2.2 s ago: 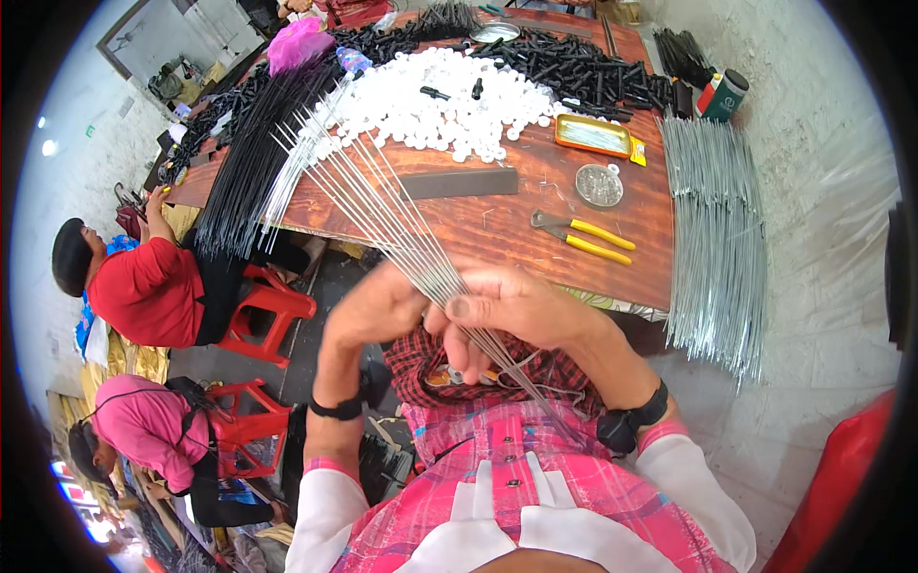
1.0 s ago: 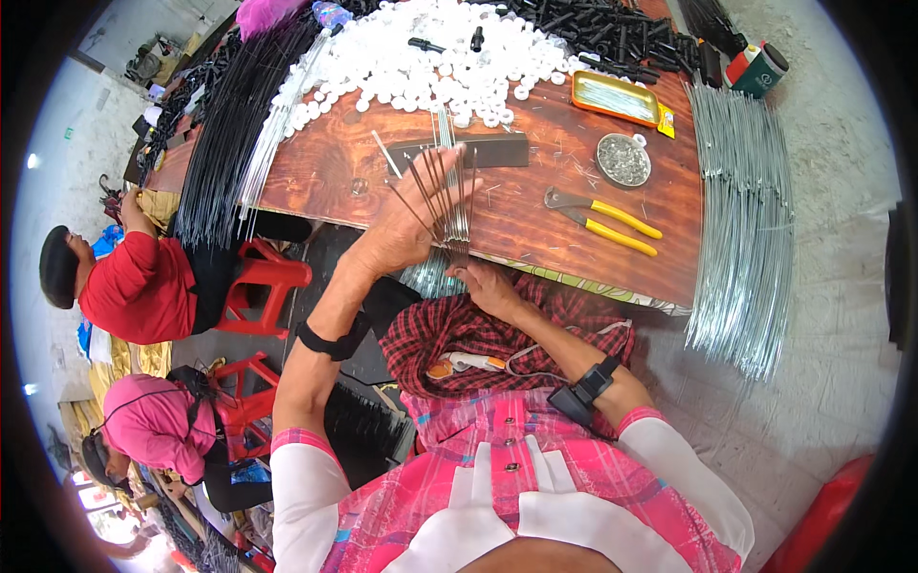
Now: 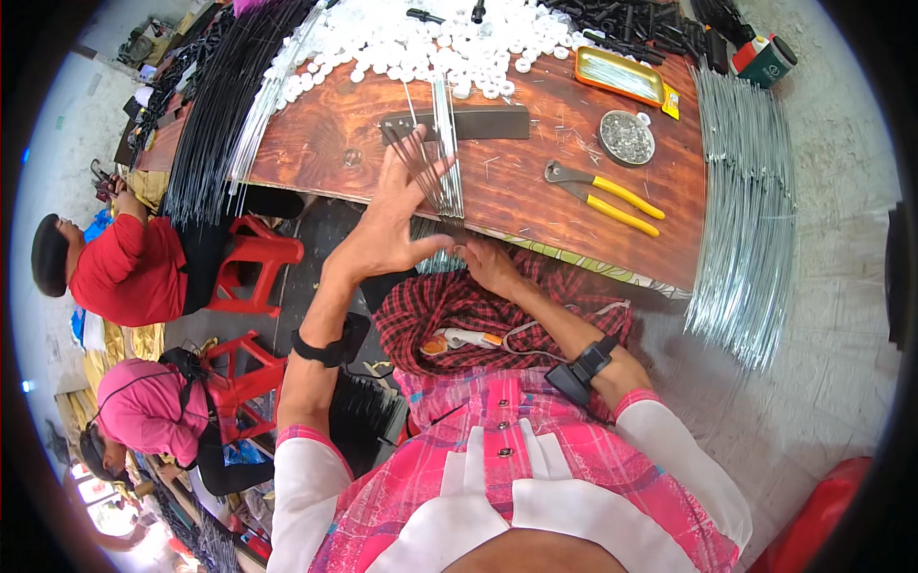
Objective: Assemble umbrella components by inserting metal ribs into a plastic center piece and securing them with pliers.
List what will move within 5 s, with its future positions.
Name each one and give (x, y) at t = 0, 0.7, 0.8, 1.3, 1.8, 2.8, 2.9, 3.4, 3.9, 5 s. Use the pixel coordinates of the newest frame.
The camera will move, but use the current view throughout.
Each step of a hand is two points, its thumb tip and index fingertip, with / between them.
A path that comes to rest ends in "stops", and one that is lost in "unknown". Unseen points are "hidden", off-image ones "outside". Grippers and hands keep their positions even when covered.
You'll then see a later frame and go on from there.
bundle of metal umbrella ribs: (446, 193) (457, 204) (457, 204) (456, 197) (452, 197) (440, 212) (446, 206) (438, 210) (439, 210) (456, 189)
left hand: (441, 230)/(457, 160) (474, 233)/(488, 158) (473, 232)/(487, 157) (474, 218)/(476, 179) (474, 220)/(475, 149) (430, 187)/(445, 158) (436, 185)/(451, 160) (429, 186)/(440, 170) (425, 163)/(436, 146) (425, 180)/(435, 157)
right hand: (458, 250)/(452, 239) (489, 274)/(488, 253) (492, 284)/(492, 267) (443, 224)/(448, 200) (441, 221)/(451, 206) (423, 225)/(434, 198) (426, 228)/(439, 202) (439, 228)/(404, 154) (440, 191)/(404, 144) (610, 65)/(610, 66)

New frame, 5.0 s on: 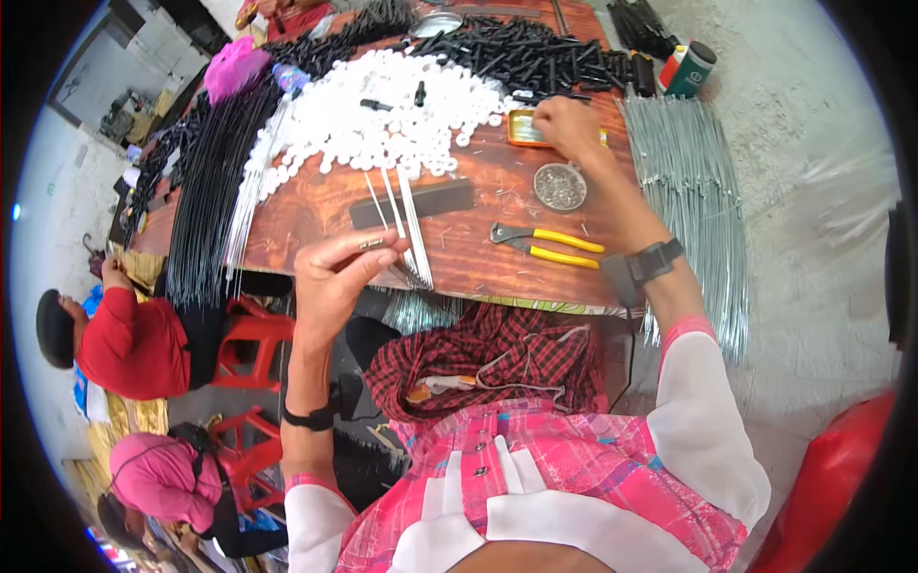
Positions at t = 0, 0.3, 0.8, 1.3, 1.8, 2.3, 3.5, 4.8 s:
bundle of metal umbrella ribs: (412, 261) (404, 266) (405, 271) (405, 276) (408, 281) (407, 278) (415, 263) (417, 263)
short thin binding wire: hidden hidden (411, 224) (408, 234) (402, 246) (416, 225) (422, 241) (424, 257)
left hand: (386, 257)/(392, 237) (398, 245)/(401, 225) (405, 245)/(408, 230) (409, 250)/(412, 237) (415, 254)/(421, 236) (414, 247)/(423, 234) (443, 291)/(414, 221) (441, 288)/(414, 223)
right hand: (540, 120)/(541, 120) (485, 132)/(478, 131) (419, 227)/(406, 217) (418, 235)/(413, 222) (418, 248)/(412, 238) (402, 236)/(396, 200) (412, 277)/(412, 261) (411, 288)/(413, 273)

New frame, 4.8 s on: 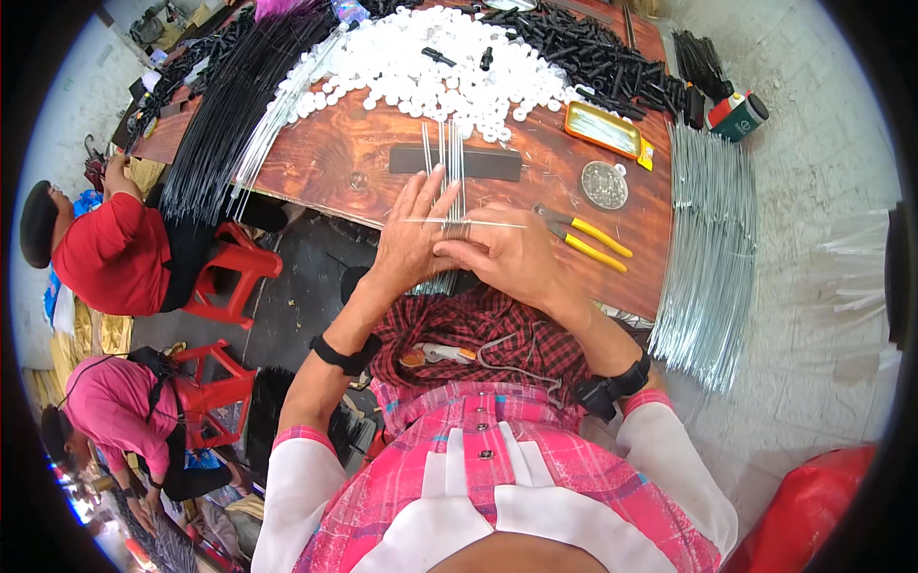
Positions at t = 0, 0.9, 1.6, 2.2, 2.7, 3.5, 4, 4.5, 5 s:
short thin binding wire: (462, 222) (441, 237) (432, 234) (415, 260) (428, 257) (433, 263) (436, 265) (440, 265) (433, 241)
short thin binding wire: hidden hidden hidden hidden (516, 121) (468, 128) (466, 128) (461, 124) (460, 121)
left hand: (464, 258)/(457, 185) (465, 260)/(471, 215) (451, 244)/(471, 205) (457, 270)/(467, 184) (467, 270)/(467, 181) stops
right hand: (447, 251)/(452, 235) (441, 258)/(442, 241) (437, 263)/(427, 234) (598, 130)/(598, 130) (536, 115)/(533, 114) (489, 134)/(474, 127) (488, 132)/(478, 128) (477, 124)/(463, 119) (486, 126)/(467, 117)

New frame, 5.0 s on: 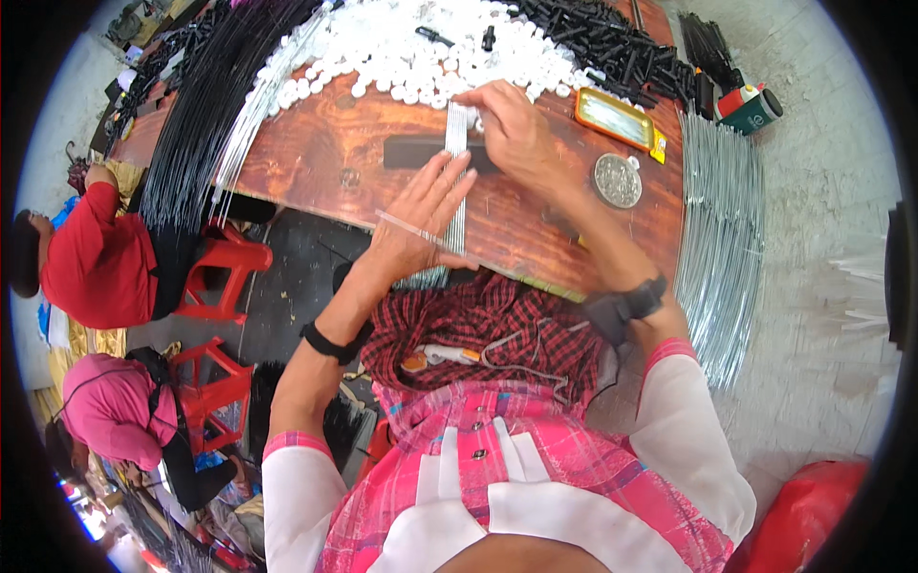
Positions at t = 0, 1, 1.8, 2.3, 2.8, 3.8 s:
bundle of metal umbrella ribs: (453, 229) (469, 224) (517, 250) (517, 251) (515, 242) (528, 232)
short thin binding wire: (430, 238) (470, 208) hidden hidden hidden hidden
short thin binding wire: (459, 106) (451, 123) (516, 103) (518, 102) (510, 91) (518, 105)
left hand: (473, 265)/(466, 175) (436, 242)/(476, 184) (514, 348)/(524, 345) (503, 358)/(512, 350) (515, 342)/(511, 338) (408, 96)/(405, 87)
right hand: (488, 111)/(466, 100) (463, 265)/(462, 246) (512, 263)/(509, 275) (519, 259)/(492, 284) (527, 258)/(498, 286) (536, 242)/(515, 279)

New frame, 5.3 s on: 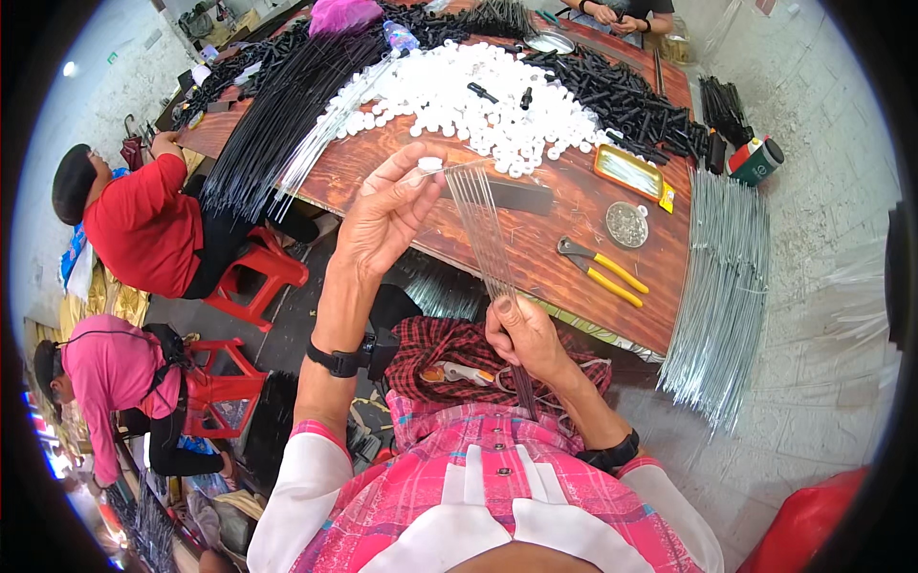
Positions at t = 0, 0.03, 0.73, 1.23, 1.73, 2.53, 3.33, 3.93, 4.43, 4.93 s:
bundle of metal umbrella ribs: (498, 279) (498, 279) (498, 280) (497, 280) (491, 280) (472, 267) (452, 282) (452, 283) (449, 288) (443, 301)
short thin binding wire: (460, 166) (461, 166) (460, 167) (453, 168) (445, 171) (419, 137) (426, 172) (431, 178) (423, 188) (417, 202)
white plastic center piece: (429, 165) (429, 165) (435, 168) (436, 170) (432, 173) (395, 145) (403, 181) (405, 185) (396, 198) (394, 217)
left hand: (419, 183)/(425, 144) (419, 184)/(424, 146) (423, 183)/(426, 149) (428, 187)/(426, 154) (438, 187)/(427, 154) (373, 170)/(390, 116) (393, 194)/(391, 164) (366, 215)/(383, 162) (383, 217)/(377, 184) (374, 237)/(374, 205)
right hand: (507, 298)/(496, 334) (507, 297)/(496, 333) (508, 298)/(497, 334) (505, 298)/(495, 332) (498, 297)/(486, 327) (482, 283)/(467, 316) (462, 294)/(440, 319) (462, 297)/(450, 337) (464, 306)/(437, 328) (459, 311)/(439, 348)

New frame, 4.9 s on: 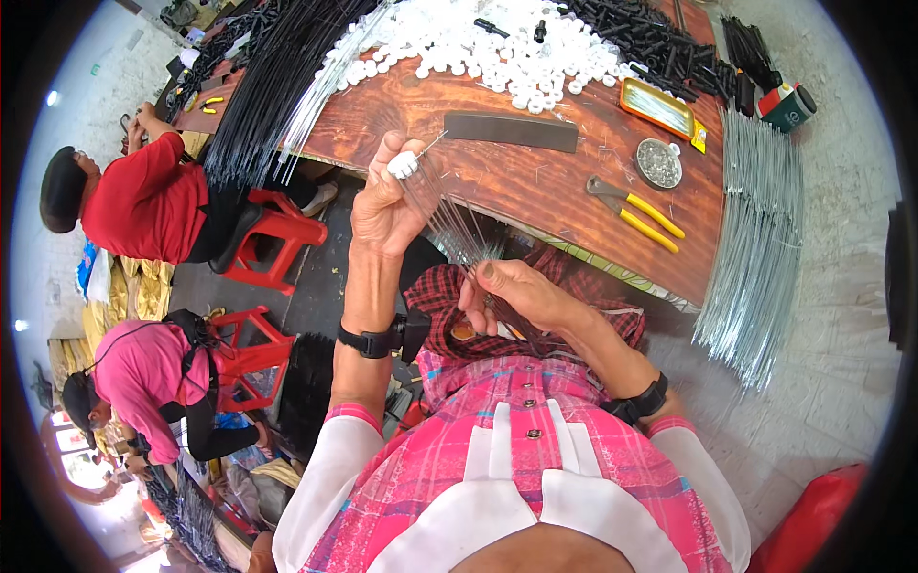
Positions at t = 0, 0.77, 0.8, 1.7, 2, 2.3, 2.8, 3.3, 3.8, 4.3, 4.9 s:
bundle of metal umbrella ribs: (466, 252) (463, 251) (463, 250) (474, 260) (472, 258) (474, 259) stops
short thin binding wire: (429, 146) (412, 136) (412, 136) (418, 147) (415, 142) (416, 147) (418, 142) (423, 139) (433, 132) (438, 140) (432, 145)
white plastic center piece: (403, 165) (389, 152) (389, 151) (393, 161) (390, 158) (390, 161) (395, 155) (397, 160) (407, 150) (412, 157) (405, 163)
left hand: (383, 189)/(380, 154) (404, 168)/(394, 135) (406, 170)/(397, 138) (407, 180)/(403, 140) (403, 178)/(399, 138) (404, 180)/(402, 140) (403, 181)/(403, 139) (405, 177)/(404, 142) (408, 166)/(414, 132) (418, 170)/(423, 138) (425, 177)/(418, 143)
right hand: (484, 262)/(465, 303) (478, 254)/(461, 286) (478, 255)/(461, 285) (464, 236)/(474, 248) (462, 238)/(468, 236) (462, 240)/(467, 239) (463, 236)/(468, 240) (469, 237)/(478, 241) (468, 242)/(478, 250) stops

